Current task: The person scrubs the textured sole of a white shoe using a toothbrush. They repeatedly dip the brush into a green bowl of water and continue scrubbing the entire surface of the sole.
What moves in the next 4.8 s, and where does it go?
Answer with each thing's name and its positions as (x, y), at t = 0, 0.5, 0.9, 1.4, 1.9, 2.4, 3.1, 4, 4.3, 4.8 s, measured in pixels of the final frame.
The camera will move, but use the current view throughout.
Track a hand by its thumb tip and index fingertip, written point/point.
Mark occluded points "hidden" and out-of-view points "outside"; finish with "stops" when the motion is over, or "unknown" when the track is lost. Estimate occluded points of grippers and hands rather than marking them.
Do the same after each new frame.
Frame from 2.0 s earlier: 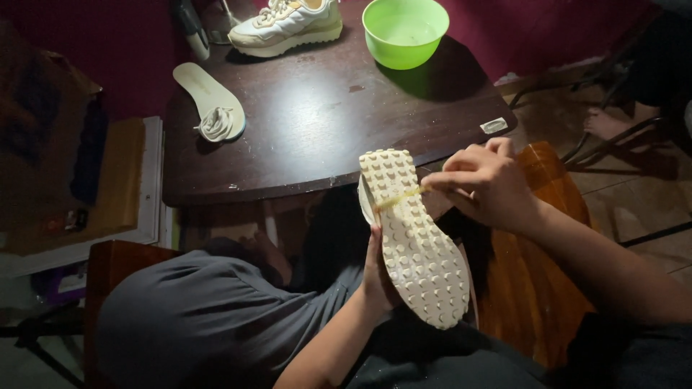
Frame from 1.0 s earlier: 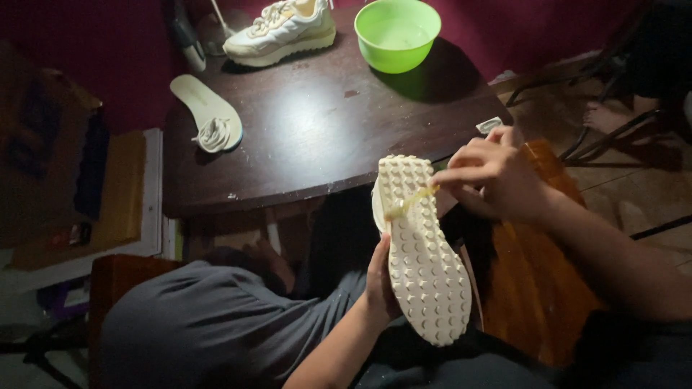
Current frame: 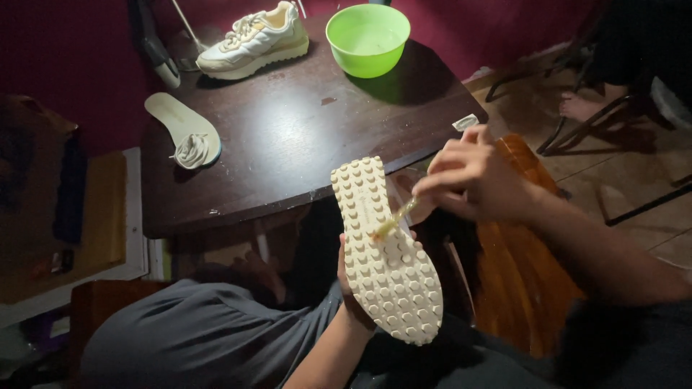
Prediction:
white sneaker with studded sole: hidden hidden hidden hidden hidden hidden (383, 252) (398, 266) (412, 272) (413, 272)
yellow toothbrush: (417, 200) (429, 188) (435, 197) (430, 187) (447, 207) (436, 201) (446, 263) (443, 212) (451, 215) (473, 169)
right hand: (429, 187)/(422, 186) (435, 191)/(431, 190) (438, 194)/(430, 195) (440, 196)/(434, 193) (452, 214)/(442, 212) (444, 214)/(437, 210) (439, 275)/(440, 254) (432, 216)/(442, 207) (447, 223)/(450, 209) (461, 181)/(465, 176)

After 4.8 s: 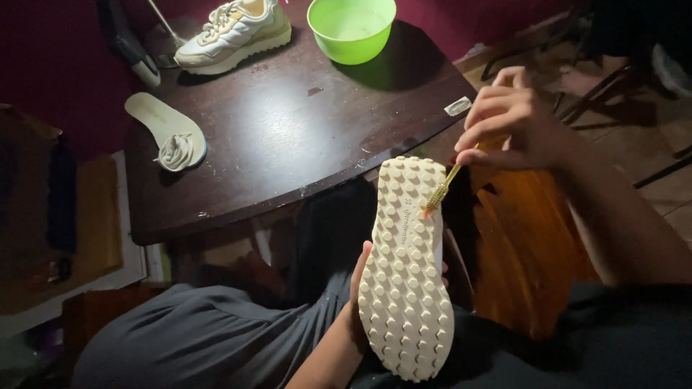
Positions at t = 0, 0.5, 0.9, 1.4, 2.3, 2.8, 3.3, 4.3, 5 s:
yellow toothbrush: (462, 161) (437, 209) (441, 158) (438, 169) (422, 179) (423, 172) (428, 161) (438, 150) (423, 194)
right hand: (450, 174)/(455, 168) (430, 205)/(437, 194) (431, 170)/(443, 162) (428, 175)/(438, 165) (415, 180)/(425, 178) (415, 177)/(424, 172) (421, 172)/(431, 169) (431, 147)/(437, 141) (410, 203)/(436, 189)

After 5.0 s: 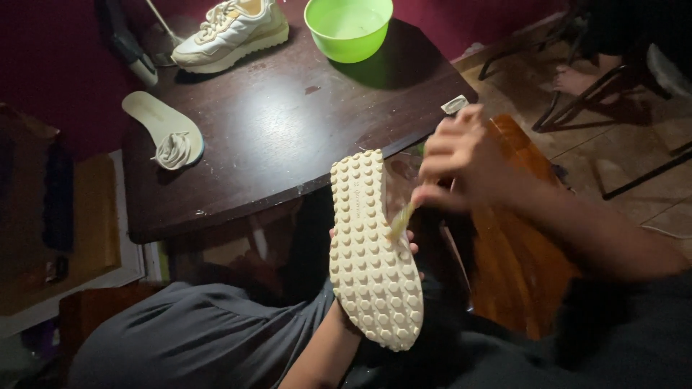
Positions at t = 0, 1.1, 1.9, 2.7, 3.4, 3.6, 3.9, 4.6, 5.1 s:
yellow toothbrush: (421, 192) (427, 260) (434, 207) (435, 264) (432, 251) (427, 206) (424, 192) (418, 210) (414, 236)
right hand: (407, 202)/(433, 187) (418, 276)/(433, 244) (427, 250)/(437, 210) (433, 284)/(436, 243) (422, 273)/(433, 231) (411, 241)/(435, 205) (405, 225)/(432, 193) (405, 242)/(422, 210) (404, 258)/(418, 219)

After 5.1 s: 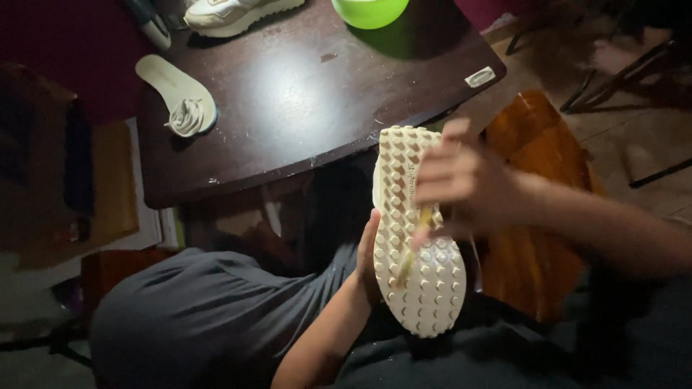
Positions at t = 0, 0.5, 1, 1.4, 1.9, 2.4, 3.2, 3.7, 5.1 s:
white sneaker with studded sole: (416, 231) (412, 229) (419, 237) (413, 231) (406, 232) (386, 223) (378, 220) (381, 221) (387, 221)
yellow toothbrush: (427, 216) (414, 235) (417, 202) (412, 240) (424, 191) (423, 214) (434, 254) (444, 235) (442, 216)
left hand: (374, 203)/(422, 198) (374, 208)/(420, 202) (375, 215)/(425, 207) (365, 209)/(417, 201) (358, 206)/(411, 195) (344, 201)/(405, 179) (335, 206)/(392, 175) (333, 210)/(389, 187) (341, 211)/(389, 181)
right hand: (415, 238)/(432, 199) (400, 244)/(422, 206) (400, 215)/(432, 194) (400, 243)/(424, 213) (410, 202)/(425, 193) (404, 216)/(425, 198) (420, 280)/(432, 245) (425, 278)/(440, 237) (425, 251)/(439, 219)

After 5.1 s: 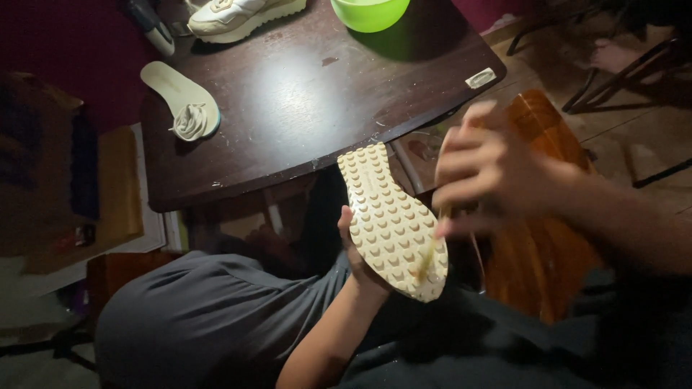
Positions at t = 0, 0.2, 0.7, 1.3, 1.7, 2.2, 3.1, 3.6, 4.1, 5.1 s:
white sneaker with studded sole: (390, 221) (393, 222) (339, 209) (343, 216) (340, 211) (339, 216) (341, 223) (344, 222) (347, 221) (339, 222)
yellow toothbrush: (446, 216) (446, 195) (472, 141) (450, 205) (461, 161) (441, 214) (435, 221) (452, 161) (435, 188) (424, 215)
left hand: (345, 212)/(393, 181) (347, 211)/(397, 185) (320, 226)/(357, 185) (314, 236)/(329, 187) (313, 239)/(325, 190) (323, 245)/(336, 193) (324, 245)/(340, 199) (322, 241)/(342, 197) (325, 242)/(347, 200) (328, 237)/(356, 201)
right hand: (429, 252)/(443, 220) (431, 234)/(448, 202) (465, 148)/(475, 136) (438, 229)/(454, 195) (438, 191)/(460, 165) (431, 232)/(444, 201) (425, 234)/(439, 203) (433, 183)/(454, 167) (423, 199)/(441, 179) (410, 221)/(423, 199)

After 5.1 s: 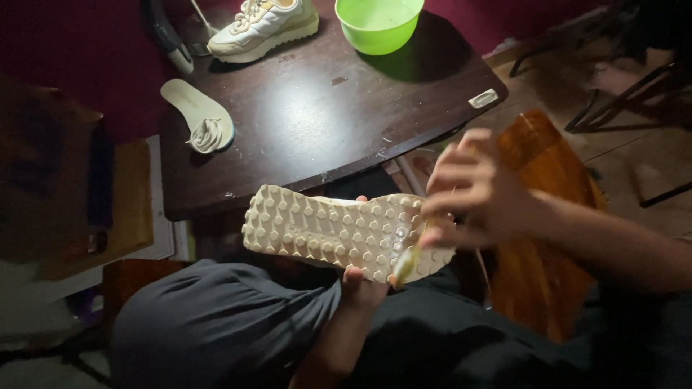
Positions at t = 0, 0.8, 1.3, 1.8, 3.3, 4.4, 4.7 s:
yellow toothbrush: (429, 225) (444, 160) (421, 224) (428, 180) (419, 224) (429, 199) (414, 201)
left hand: (336, 247)/(363, 212) (338, 243)/(367, 211) (340, 246)/(370, 216) (343, 245)/(374, 218) (353, 244)/(382, 219) (321, 257)/(348, 200) (329, 249)/(357, 201)
right hand: (416, 231)/(429, 210) (428, 179)/(445, 169) (407, 227)/(420, 210) (412, 194)/(427, 184) (406, 223)/(420, 201) (439, 203)/(427, 191) (419, 201)/(409, 197)

